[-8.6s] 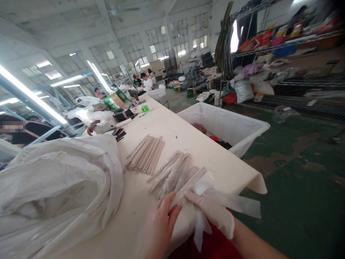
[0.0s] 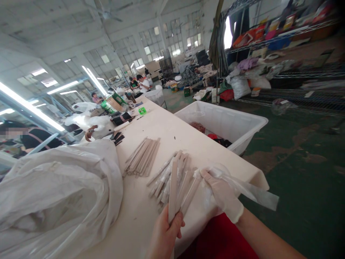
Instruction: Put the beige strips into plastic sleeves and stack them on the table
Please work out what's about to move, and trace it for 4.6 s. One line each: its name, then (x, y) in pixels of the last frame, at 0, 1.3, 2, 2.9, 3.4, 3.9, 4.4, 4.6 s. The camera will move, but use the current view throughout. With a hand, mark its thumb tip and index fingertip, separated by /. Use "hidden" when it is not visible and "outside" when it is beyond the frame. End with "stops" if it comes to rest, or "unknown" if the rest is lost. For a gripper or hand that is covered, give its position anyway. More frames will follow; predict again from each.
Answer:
bunch of clear plastic sleeves: (224, 183) (203, 204) (205, 188) (211, 189) (210, 195) (213, 189) (202, 196) (205, 188)
handful of beige strips: (176, 193) (176, 180) (177, 180) (179, 190) (182, 186) (175, 189) (171, 176) (180, 171)
left hand: (182, 210)/(182, 214) (179, 190)/(177, 192) (186, 193)/(182, 196) (181, 207)/(181, 219) (180, 205)/(182, 217) (179, 202)/(177, 208) (166, 178)/(168, 179) (175, 182)/(177, 186)
right hand: (201, 173)/(203, 184) (189, 179)/(182, 183) (201, 169)/(196, 168) (204, 169)/(201, 178) (190, 191)/(188, 200) (196, 180)/(185, 184) (198, 175)/(192, 172) (200, 170)/(195, 168)

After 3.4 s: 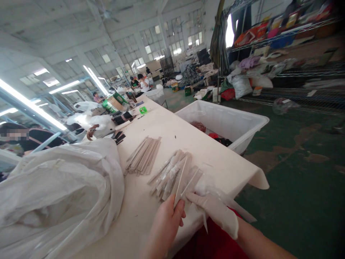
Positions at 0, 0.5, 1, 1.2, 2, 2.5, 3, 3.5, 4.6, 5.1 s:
bunch of clear plastic sleeves: (209, 193) (212, 187) (201, 194) (204, 186) (202, 195) (198, 214) (221, 208) (222, 203) (223, 195) (230, 193)
handful of beige strips: (181, 184) (175, 187) (171, 174) (179, 170) (170, 167) (194, 161) (211, 162) (202, 168) (192, 196) (192, 193)
left hand: (180, 203)/(181, 214) (178, 200)/(176, 206) (166, 176)/(167, 178) (175, 181)/(177, 184) (174, 183)/(173, 189) (186, 174)/(185, 178) (202, 176)/(202, 177) (197, 184)/(197, 187) (179, 208)/(180, 202) (186, 206)/(182, 200)
right hand: (189, 189)/(187, 198) (196, 178)/(185, 182) (197, 174)/(191, 171) (199, 168)/(194, 167) (199, 179)/(191, 187) (198, 191)/(190, 205) (211, 186)/(206, 192) (210, 176)/(211, 183) (208, 174)/(214, 182) (207, 178)/(208, 182)

